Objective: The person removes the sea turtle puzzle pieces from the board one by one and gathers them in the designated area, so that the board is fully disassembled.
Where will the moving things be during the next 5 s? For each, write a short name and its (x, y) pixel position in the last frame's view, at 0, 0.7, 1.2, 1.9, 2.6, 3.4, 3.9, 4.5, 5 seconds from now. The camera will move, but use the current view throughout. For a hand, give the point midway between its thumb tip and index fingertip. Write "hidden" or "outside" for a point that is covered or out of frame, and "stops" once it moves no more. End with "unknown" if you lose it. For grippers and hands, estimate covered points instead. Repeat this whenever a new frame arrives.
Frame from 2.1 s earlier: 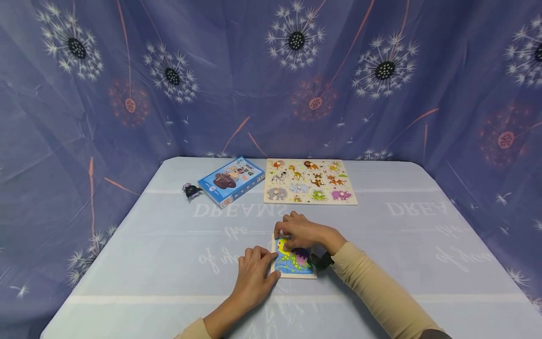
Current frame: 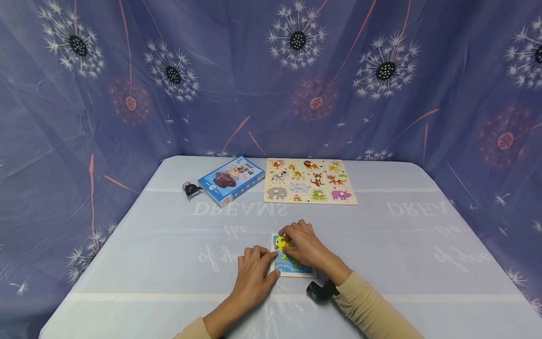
blue and yellow turtle-head corner puzzle piece: (281, 241) (282, 242) (282, 242) (289, 235) (327, 232) (328, 233) (329, 233) hidden hidden
left hand: (278, 265) (279, 266) (279, 266) (279, 266) (279, 266) (279, 265) (291, 267) stops
right hand: (281, 245) (281, 244) (281, 244) (293, 236) (332, 234) (332, 236) (333, 236) (301, 244) (289, 247)

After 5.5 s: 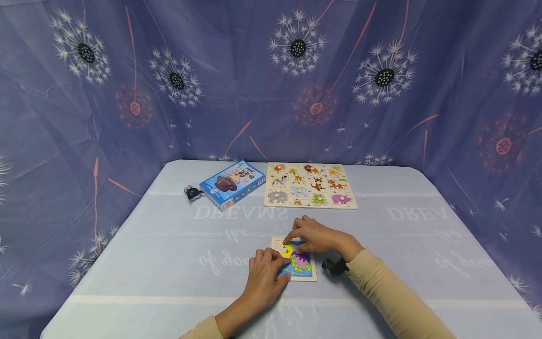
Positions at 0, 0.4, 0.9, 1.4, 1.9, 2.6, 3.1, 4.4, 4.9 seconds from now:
blue edge puzzle piece with yellow and purple patches: (293, 247) (293, 247) (293, 247) (293, 246) (293, 246) (292, 246) (294, 246) (343, 235) (344, 237)
right hand: (290, 251) (290, 252) (290, 251) (291, 250) (295, 249) (295, 250) (296, 250) (348, 239) (349, 240)

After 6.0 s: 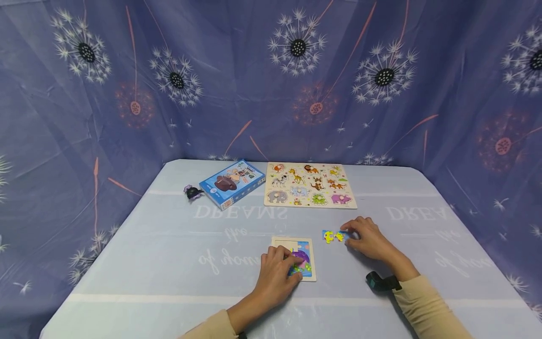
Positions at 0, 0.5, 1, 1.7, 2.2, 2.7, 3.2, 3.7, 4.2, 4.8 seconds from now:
blue corner puzzle piece with purple shell patch: (304, 247) (304, 247) (304, 247) (304, 247) (303, 246) (304, 246) (304, 245) (304, 246) (304, 246) (336, 238)
right hand: (346, 239) (315, 246) (302, 251) (303, 251) (304, 252) (303, 251) (304, 247) (306, 250) (305, 250) (338, 239)

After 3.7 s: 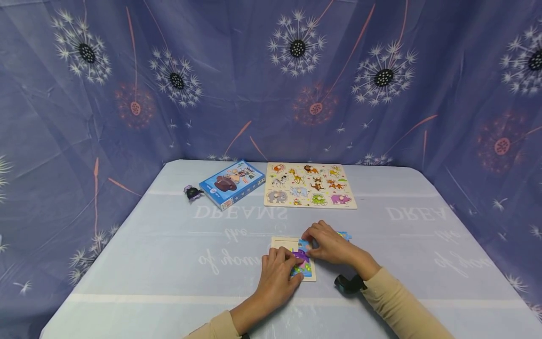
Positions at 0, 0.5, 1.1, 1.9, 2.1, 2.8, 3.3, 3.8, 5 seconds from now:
blue corner puzzle piece with purple shell patch: (304, 246) (303, 246) (335, 238) (358, 239) stops
left hand: (304, 271) (304, 271) (303, 272) (304, 272) (304, 272) (304, 272) (295, 265) (275, 257) (276, 261)
right hand: (306, 250) (305, 250) (338, 239) (362, 239) (361, 239) (361, 238) (337, 240) (304, 252) (283, 261)

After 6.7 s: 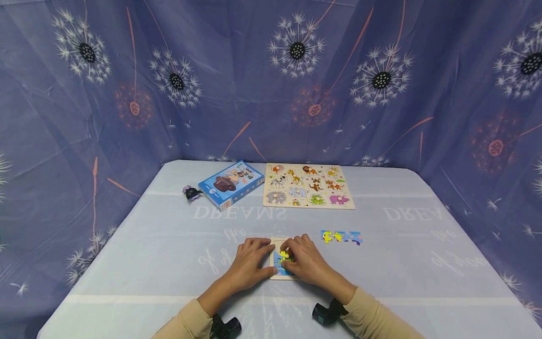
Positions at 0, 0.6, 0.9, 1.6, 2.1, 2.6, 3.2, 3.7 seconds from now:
blue and yellow turtle-chin edge puzzle piece: (281, 257) (283, 254) (299, 249) (328, 248) (328, 249) (329, 249) (328, 250) hidden
right hand: (283, 260) (286, 258) (303, 252) (333, 252) (333, 254) (333, 255) (326, 255) (302, 262)

